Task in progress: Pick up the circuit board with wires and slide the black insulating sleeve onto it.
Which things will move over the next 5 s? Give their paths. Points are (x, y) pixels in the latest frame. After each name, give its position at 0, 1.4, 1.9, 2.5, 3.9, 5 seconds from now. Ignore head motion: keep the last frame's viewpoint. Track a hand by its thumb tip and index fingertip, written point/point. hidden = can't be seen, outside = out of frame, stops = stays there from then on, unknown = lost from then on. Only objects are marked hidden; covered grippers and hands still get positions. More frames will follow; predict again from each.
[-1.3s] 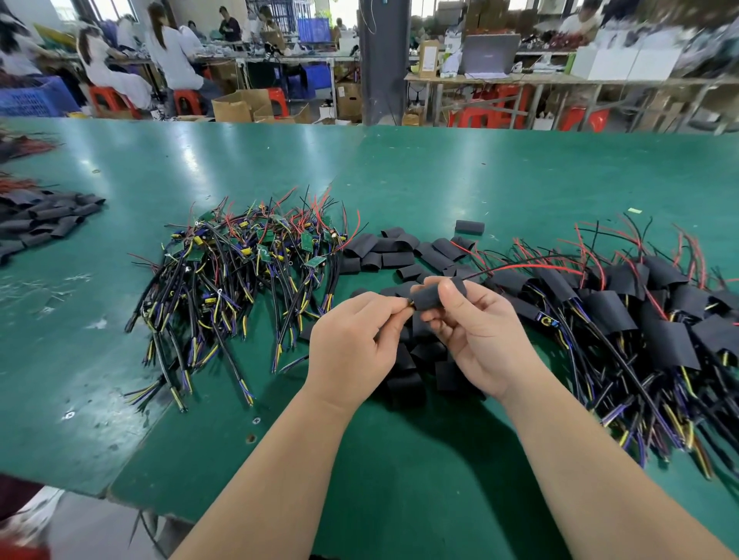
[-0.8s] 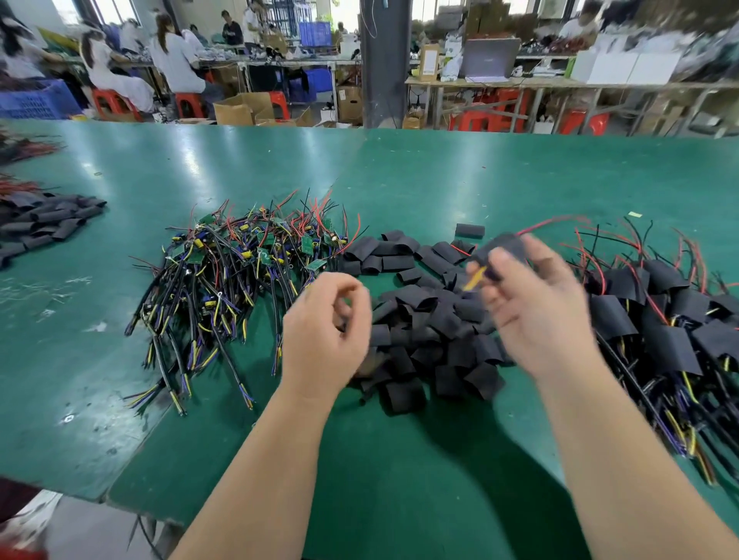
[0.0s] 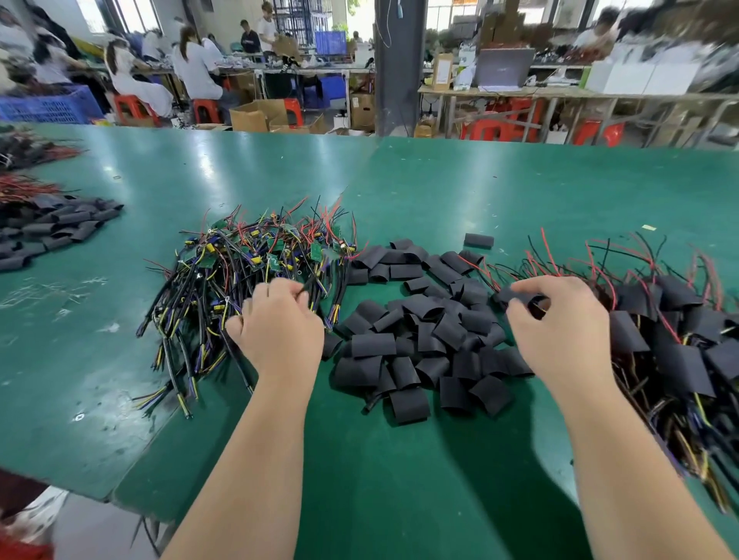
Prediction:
circuit board with wires: hidden (359, 288) (346, 284) (349, 282) (366, 293) (375, 301)
black insulating sleeve: hidden hidden hidden hidden (404, 337) (519, 262)
left hand: (296, 293)/(296, 287) (325, 304)/(340, 304) (319, 290)/(325, 297) (321, 289)/(329, 294) (339, 299)/(346, 303) (337, 312)/(354, 307)
right hand: (518, 301)/(508, 289) (479, 300)/(467, 291) (353, 315)/(361, 308) (379, 326)/(388, 291) (394, 337)/(405, 323) (545, 256)/(498, 254)

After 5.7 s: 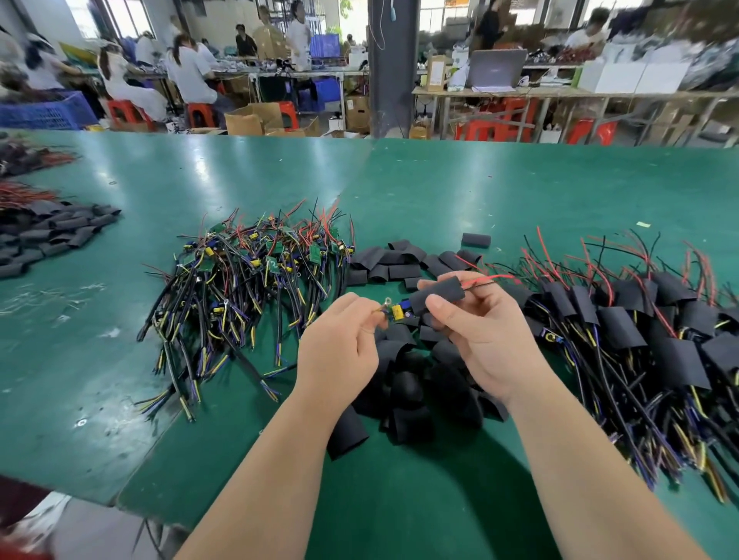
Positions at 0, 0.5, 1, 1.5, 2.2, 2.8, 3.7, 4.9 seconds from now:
black insulating sleeve: (436, 296) (438, 299) (425, 306) (413, 314) hidden hidden hidden hidden
circuit board with wires: hidden hidden hidden hidden hidden hidden (454, 290) (345, 285)
left hand: (366, 315)/(379, 322) (366, 302)/(378, 316) (387, 312)/(387, 326) (379, 318)/(387, 308) (328, 315)/(326, 320) (340, 287)/(323, 300) (382, 305)/(387, 310) (324, 296)/(327, 303)
right hand: (434, 304)/(440, 282) (432, 320)/(436, 285) (423, 310)/(423, 303) (402, 322)/(411, 297) (554, 288)/(559, 257) (454, 326)/(448, 321) (467, 278)/(460, 280) (368, 266)/(356, 239)

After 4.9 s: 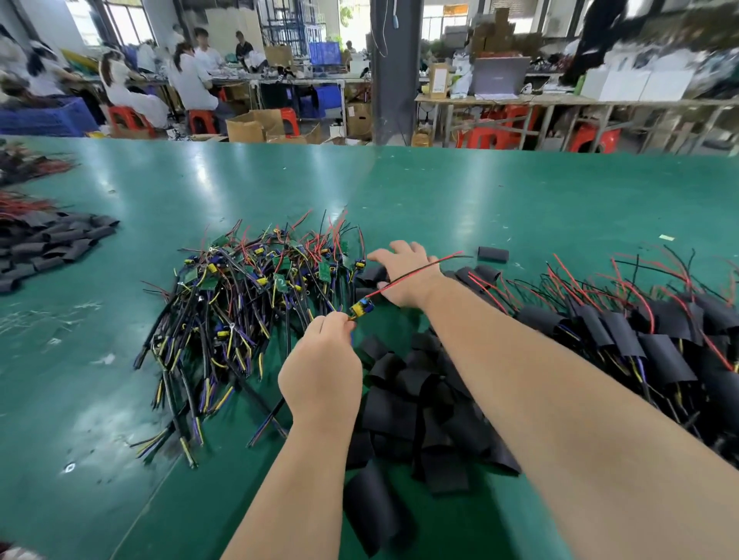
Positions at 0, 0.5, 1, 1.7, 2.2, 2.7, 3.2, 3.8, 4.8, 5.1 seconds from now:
circuit board with wires: (361, 307) (359, 302) (357, 301) (394, 318) (401, 322) (399, 321) (422, 337) (448, 341) (669, 281) hidden
black insulating sleeve: hidden hidden hidden (494, 347) (573, 310) (571, 313) (570, 310) (492, 333) (669, 276) hidden
left hand: (339, 320)/(341, 326) (335, 315)/(340, 319) (336, 314)/(340, 314) (369, 332)/(378, 329) (377, 335)/(386, 334) (376, 334)/(386, 336) (399, 344)/(401, 347) (419, 349)/(426, 353) (329, 334)/(321, 317) (327, 329)/(311, 325)
right hand: (382, 283)/(368, 254) (391, 287)/(369, 288) (429, 340)/(416, 325) (453, 357)/(476, 324) (615, 295)/(584, 303) (630, 303)/(569, 273) (569, 308)/(578, 266) (488, 340)/(484, 315) (662, 278)/(659, 281) (617, 316)/(615, 306)

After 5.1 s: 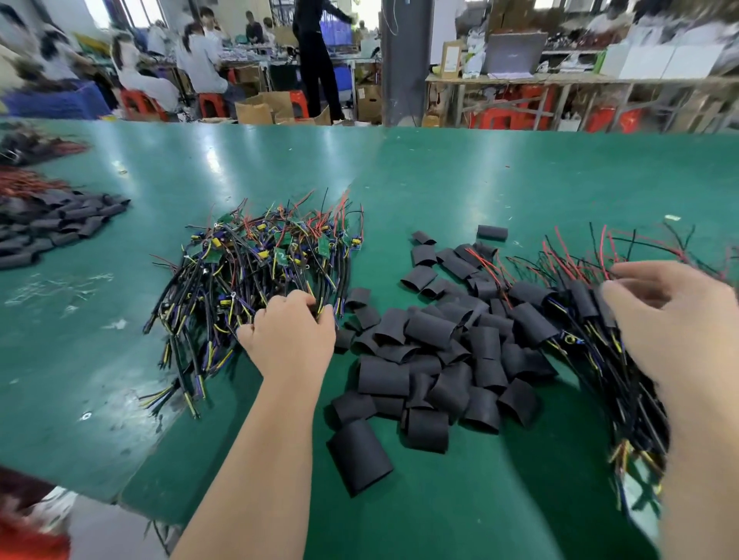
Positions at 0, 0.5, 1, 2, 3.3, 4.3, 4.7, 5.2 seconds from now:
circuit board with wires: hidden hidden hidden (491, 289) (400, 297) (405, 296) (415, 298) (448, 306)
black insulating sleeve: hidden hidden hidden hidden (426, 338) (563, 267) (505, 279) (454, 304)
left hand: (326, 300)/(311, 297) (305, 291)/(312, 291) (339, 279)/(337, 284) (369, 296)/(378, 302) (374, 305)/(378, 302) (378, 301)/(386, 296) (390, 305)/(395, 302) (412, 315)/(413, 310)
right hand: (603, 286)/(603, 276) (536, 309)/(529, 302) (506, 318)/(497, 316) (502, 284)/(484, 265) (417, 356)/(414, 326) (592, 263)/(560, 261) (509, 280)/(511, 261) (446, 305)/(456, 291)

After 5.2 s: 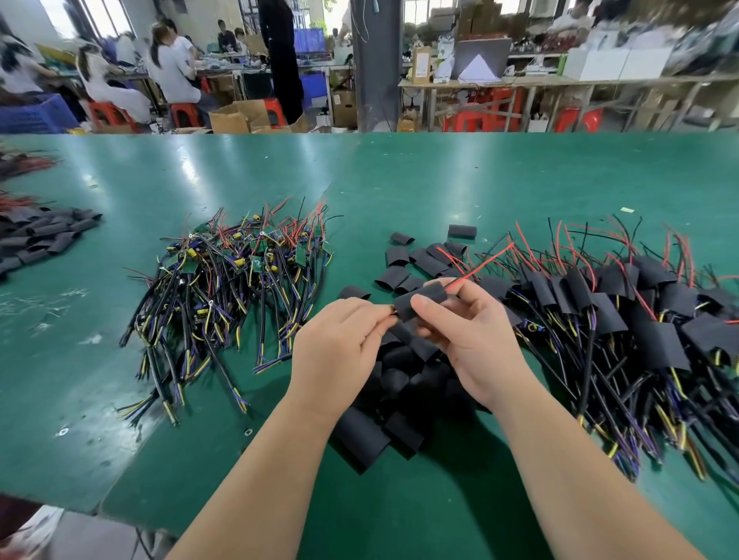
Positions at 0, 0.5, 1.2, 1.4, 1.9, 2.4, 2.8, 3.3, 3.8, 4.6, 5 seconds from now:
circuit board with wires: (416, 303) (481, 258) hidden hidden hidden hidden hidden hidden hidden hidden hidden
black insulating sleeve: (420, 300) (484, 256) hidden hidden hidden hidden hidden hidden hidden hidden hidden
circuit board with wires: hidden hidden hidden hidden (482, 282) (454, 295) (412, 323) (413, 318) (415, 308) (358, 291) (354, 292)
black insulating sleeve: hidden hidden hidden hidden hidden hidden hidden hidden hidden (365, 386) (382, 352)
left hand: (383, 313)/(384, 309) (349, 292)/(341, 290) (321, 293)/(306, 293) (310, 295)/(303, 304) (356, 290)/(358, 292) (421, 280)/(401, 330) (397, 319)/(395, 359) (389, 313)/(381, 334) (393, 318)/(400, 328) (336, 299)/(345, 307) (327, 297)/(338, 302)
right hand: (413, 301)/(423, 288) (480, 265)/(491, 256) (508, 292)/(495, 284) (489, 297)/(476, 291) (483, 260)/(471, 259) (435, 300)/(443, 281) (396, 333)/(401, 313) (386, 347)/(398, 301) (414, 312)/(427, 301) (342, 401)/(338, 368) (361, 372)/(362, 330)

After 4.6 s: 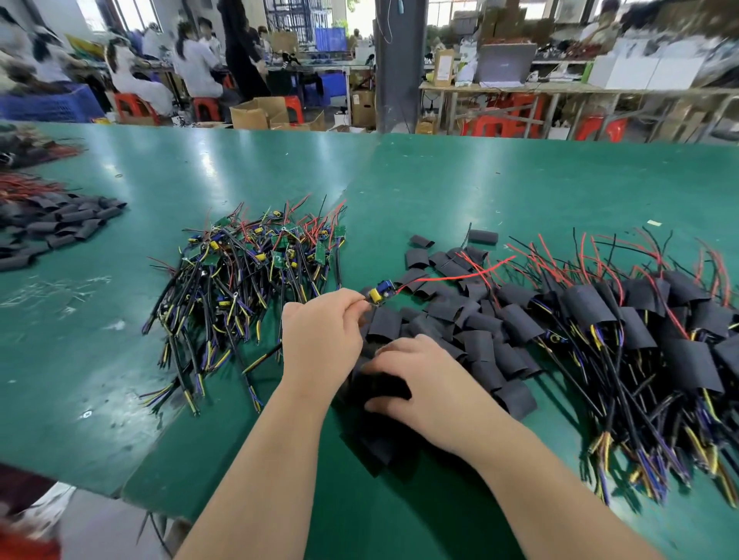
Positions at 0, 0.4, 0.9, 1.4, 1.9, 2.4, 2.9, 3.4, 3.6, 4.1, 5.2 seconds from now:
circuit board with wires: (380, 291) (376, 291) (368, 285) (396, 303) (400, 304) (415, 313) (431, 319) (424, 312) (424, 312) (619, 274) (620, 293)
black insulating sleeve: (383, 387) (404, 354) (530, 264) (546, 260) (510, 277) (449, 304) (438, 316) (427, 311) (425, 311) (619, 271) (621, 291)
left hand: (357, 297)/(366, 307) (349, 295)/(360, 301) (338, 294)/(351, 299) (365, 308)/(377, 311) (371, 307)/(384, 311) (388, 317)/(400, 329) (391, 316)/(401, 328) (393, 312)/(402, 315) (394, 318)/(373, 254) (304, 306)/(306, 287) (323, 314)/(335, 318)
right hand: (360, 400)/(357, 367) (381, 373)/(384, 331) (540, 274)/(541, 267) (553, 267)/(560, 264) (515, 278)/(513, 267) (449, 321)/(451, 286) (444, 327)/(439, 296) (424, 328)/(432, 293) (420, 320)/(426, 285) (637, 271)/(634, 259) (466, 315)/(460, 303)

